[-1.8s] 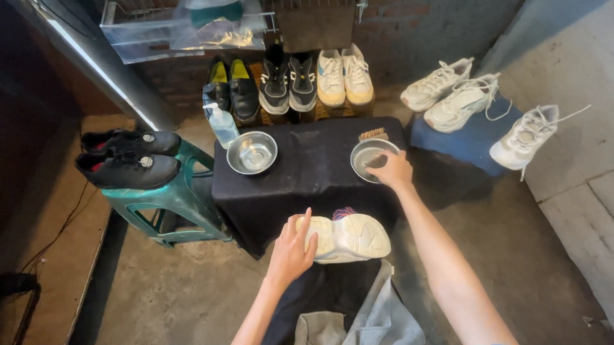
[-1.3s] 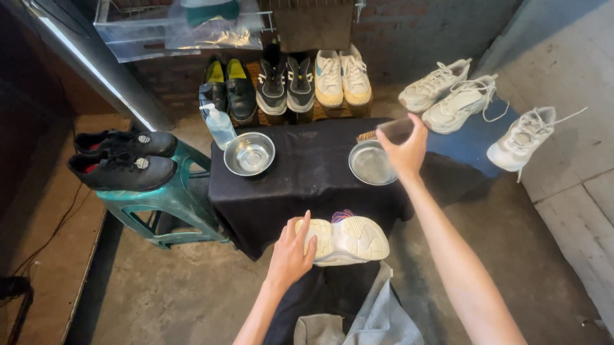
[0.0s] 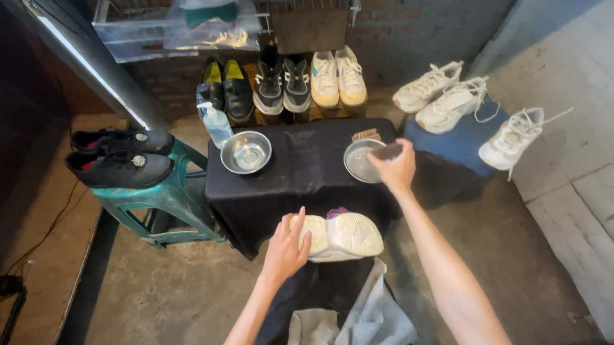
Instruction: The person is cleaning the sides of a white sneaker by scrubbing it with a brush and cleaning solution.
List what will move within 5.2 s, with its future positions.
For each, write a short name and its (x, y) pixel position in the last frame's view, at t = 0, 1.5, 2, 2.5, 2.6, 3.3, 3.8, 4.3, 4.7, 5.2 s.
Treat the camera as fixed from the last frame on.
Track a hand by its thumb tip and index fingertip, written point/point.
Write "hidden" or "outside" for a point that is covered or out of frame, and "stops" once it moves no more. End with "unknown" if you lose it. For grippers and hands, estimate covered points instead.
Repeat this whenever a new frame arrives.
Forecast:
dark scrub brush: (387, 152) (361, 237) (361, 213) (359, 206) (362, 226) (363, 213) (354, 225) (380, 205) (380, 208) (358, 227)
left hand: (310, 235)/(306, 209) (310, 237)/(306, 208) (313, 235)/(309, 206) (324, 242)/(310, 207) stops
right hand: (367, 154)/(398, 140) (366, 266)/(346, 226) (362, 239)/(351, 199) (359, 232)/(348, 192) (368, 251)/(346, 215) (373, 240)/(353, 199) (355, 254)/(344, 212) (366, 212)/(382, 191) (366, 213)/(382, 195) (339, 241)/(358, 212)

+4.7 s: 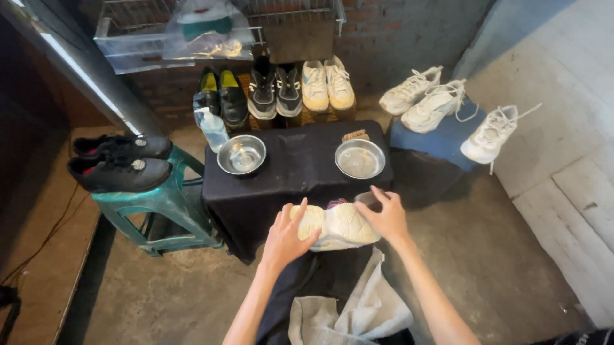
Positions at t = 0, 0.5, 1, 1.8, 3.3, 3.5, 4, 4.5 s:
dark scrub brush: (369, 200) (349, 218) (356, 205) (373, 202) (354, 199) (350, 207) (355, 199) (338, 223)
right hand: (357, 205)/(371, 189) (333, 231)/(349, 204) (342, 216)/(355, 191) (358, 207)/(374, 191) (341, 208)/(352, 187) (340, 224)/(346, 193) (342, 214)/(353, 186) (341, 250)/(327, 208)

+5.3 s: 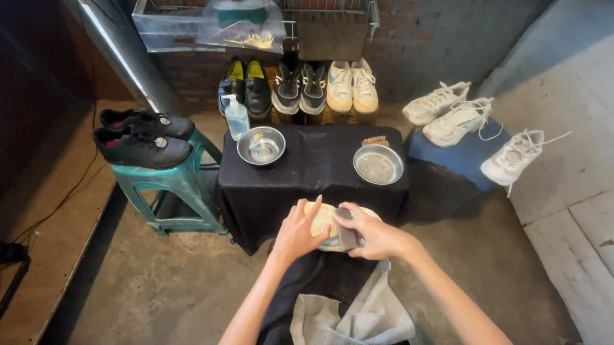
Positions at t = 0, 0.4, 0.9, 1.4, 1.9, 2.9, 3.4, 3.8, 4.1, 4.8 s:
dark scrub brush: (345, 229) (345, 226) (343, 222) (347, 204) (349, 197) (348, 205) (348, 210) (350, 199) (346, 217) (347, 229)
white sneaker with purple laces: (333, 229) (332, 229) (334, 231) (343, 233) (344, 230) (344, 232) (344, 234) (345, 233) (342, 235) (336, 233)
right hand: (353, 259)/(335, 219) (349, 255)/(329, 212) (348, 250)/(331, 208) (346, 231)/(340, 189) (343, 220)/(343, 182) (347, 229)/(341, 193) (352, 232)/(338, 200) (350, 223)/(344, 186) (350, 243)/(333, 205) (357, 255)/(334, 217)

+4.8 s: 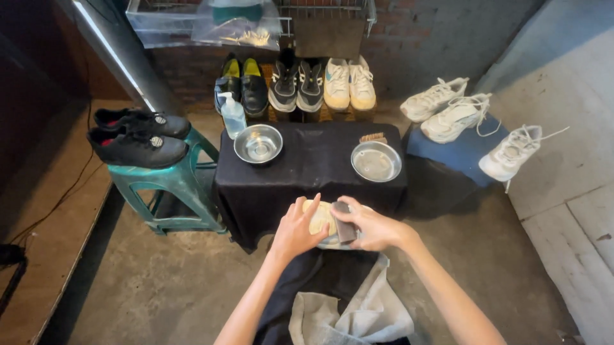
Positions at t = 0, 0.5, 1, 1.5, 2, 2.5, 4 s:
dark scrub brush: (344, 222) (348, 212) (349, 193) (344, 217) (351, 191) (347, 213) (345, 207)
right hand: (355, 249)/(332, 211) (356, 239)/(336, 198) (345, 219)/(344, 178) (345, 246)/(334, 204) (344, 217)/(344, 181) (346, 240)/(335, 199) (335, 234)/(342, 191)

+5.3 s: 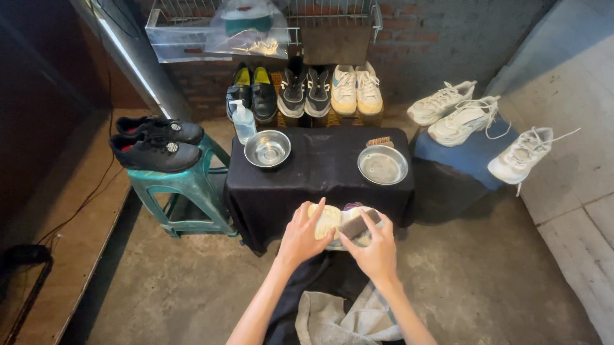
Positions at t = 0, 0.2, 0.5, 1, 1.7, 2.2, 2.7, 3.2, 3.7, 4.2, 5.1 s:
dark scrub brush: (359, 224) (396, 223) (372, 222) (376, 221) (385, 218) (356, 235) (370, 208) (371, 201) (348, 217) (357, 200) (362, 216)
left hand: (334, 231)/(324, 200) (333, 231)/(324, 199) (333, 232)/(323, 199) (332, 230)/(323, 199) (332, 231)/(323, 199) (330, 231)/(322, 200) (331, 231)/(323, 200) (327, 226)/(324, 198) (321, 222)/(324, 199) stops
right hand: (337, 237)/(360, 212) (383, 222)/(403, 216) (353, 230)/(374, 210) (357, 230)/(380, 205) (367, 226)/(395, 207) (346, 253)/(362, 218) (357, 218)/(379, 195) (358, 207)/(384, 190) (331, 228)/(360, 199) (340, 213)/(367, 187) (358, 245)/(366, 194)

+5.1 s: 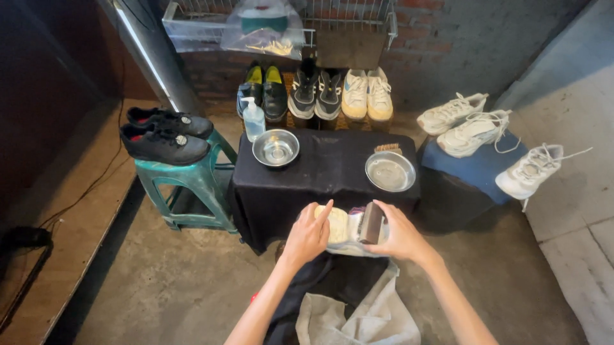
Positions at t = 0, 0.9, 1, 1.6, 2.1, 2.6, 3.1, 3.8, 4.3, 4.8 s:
dark scrub brush: (371, 223) (358, 241) (359, 238) (356, 219) (347, 249) (351, 225) (343, 220) (332, 215) (335, 217) (334, 203)
white sneaker with purple laces: (349, 232) (347, 235) (345, 233) (357, 242) (359, 236) (357, 248) (359, 243) stops
left hand: (327, 223)/(333, 203) (329, 225)/(336, 204) (329, 225)/(335, 204) (330, 227)/(336, 206) (330, 228)/(336, 206) (330, 231)/(333, 207) (329, 231)/(323, 199) (325, 230)/(314, 196) (327, 229)/(316, 195) (327, 229)/(319, 196)
right hand: (365, 252)/(376, 201) (358, 267)/(356, 209) (361, 270)/(354, 211) (355, 249)/(356, 197) (353, 281)/(342, 225) (354, 255)/(346, 201) (351, 254)/(336, 201) (345, 241)/(322, 189) (347, 243)/(326, 194) (344, 231)/(327, 182)

